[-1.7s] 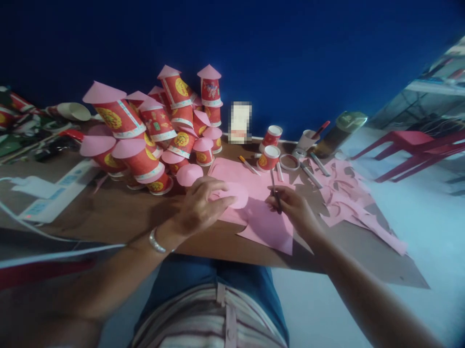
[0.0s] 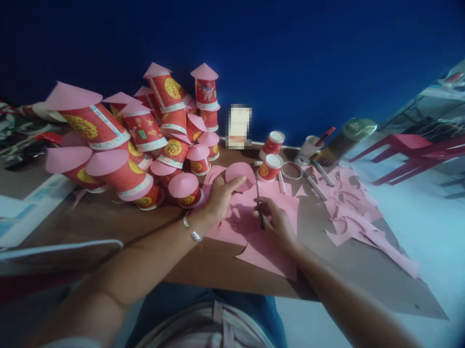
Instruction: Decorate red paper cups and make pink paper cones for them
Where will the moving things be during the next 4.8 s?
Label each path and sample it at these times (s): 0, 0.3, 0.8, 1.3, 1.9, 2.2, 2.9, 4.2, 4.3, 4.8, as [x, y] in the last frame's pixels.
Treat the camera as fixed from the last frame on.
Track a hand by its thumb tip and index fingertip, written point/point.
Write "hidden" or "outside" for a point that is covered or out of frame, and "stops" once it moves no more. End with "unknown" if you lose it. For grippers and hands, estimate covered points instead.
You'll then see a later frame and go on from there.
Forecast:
pink paper circle: [240, 176] [242, 175] [244, 179] stops
left hand: [247, 175]/[242, 173] [246, 176]/[244, 176] [249, 178]/[245, 183] [250, 180]/[245, 186] [253, 183]/[244, 190] [254, 183]/[245, 189] [252, 182]/[246, 188] [248, 181]/[246, 176] stops

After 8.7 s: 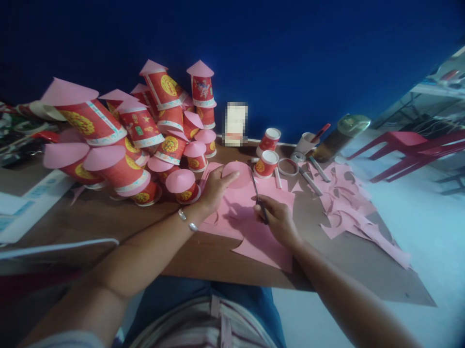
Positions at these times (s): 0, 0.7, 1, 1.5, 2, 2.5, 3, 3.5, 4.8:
black-handled scissors: [259, 198] [259, 198] [270, 192] [262, 196] [262, 198] [254, 200] stops
short stack of red paper cups: hidden hidden hidden [219, 276] [219, 276] [219, 276] [221, 259] [271, 185] hidden
right hand: [254, 204]/[251, 201] [254, 205]/[251, 203] [263, 197]/[259, 195] [257, 201]/[255, 197] [255, 204]/[259, 191] [262, 219]/[257, 203] [230, 259]/[224, 232] [261, 190]/[276, 182] [249, 156]/[252, 139]

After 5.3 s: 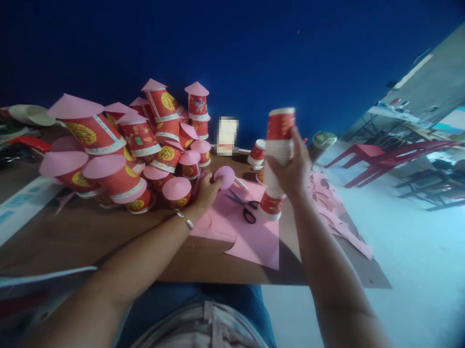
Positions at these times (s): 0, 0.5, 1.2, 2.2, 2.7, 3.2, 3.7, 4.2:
tall stack of red paper cups: [280, 148] [299, 135] [286, 137] [279, 144] stops
short stack of red paper cups: [272, 204] [272, 204] [272, 204] [272, 204] [272, 204] [288, 195] [267, 170] [277, 125]
red paper cup: [262, 176] [262, 176] [262, 176] [262, 176] [262, 176] [262, 176] [262, 176] [267, 135]
right hand: [272, 156]/[295, 125] [287, 140]/[312, 118] [277, 144]/[297, 128] [271, 152]/[282, 137] [284, 147]/[286, 147] [286, 197]/[287, 179] [262, 170]/[265, 151] [272, 130]/[284, 110]

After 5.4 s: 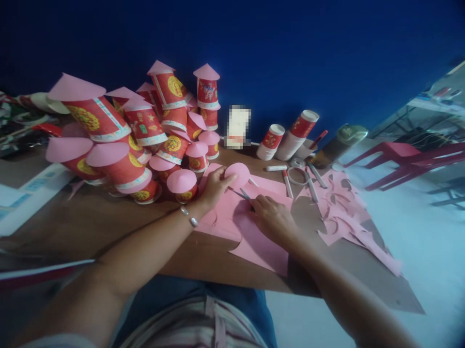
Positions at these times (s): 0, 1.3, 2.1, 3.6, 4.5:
black-handled scissors: [247, 198] [261, 195] stops
right hand: [252, 210]/[252, 208] [268, 203]/[261, 195] [259, 202]/[254, 192] stops

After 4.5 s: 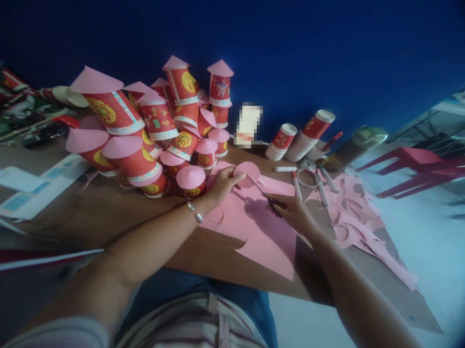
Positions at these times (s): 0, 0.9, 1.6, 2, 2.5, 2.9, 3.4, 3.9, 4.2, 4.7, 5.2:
black-handled scissors: [266, 195] [283, 206] hidden hidden hidden hidden hidden hidden hidden hidden hidden
pink paper circle: [247, 174] [250, 176] [256, 185] [250, 191] [249, 198] [251, 200] [254, 196] [252, 195] [250, 193] stops
left hand: [248, 174]/[242, 179] [253, 178]/[246, 179] [258, 184]/[247, 191] [251, 183]/[244, 188] [254, 187]/[248, 192] [255, 192]/[249, 198] [259, 192]/[255, 197] [253, 185]/[250, 183] [248, 182]/[246, 178] [248, 184]/[245, 178] [241, 192]/[242, 186]
right hand: [268, 204]/[261, 195] [294, 211]/[285, 205] [264, 199]/[265, 198] [258, 197]/[259, 201] [257, 194]/[261, 198] [256, 194]/[260, 197] [264, 190]/[267, 182] [261, 195]/[260, 185] [259, 197]/[259, 189] [259, 195]/[257, 194] [264, 198]/[261, 197]

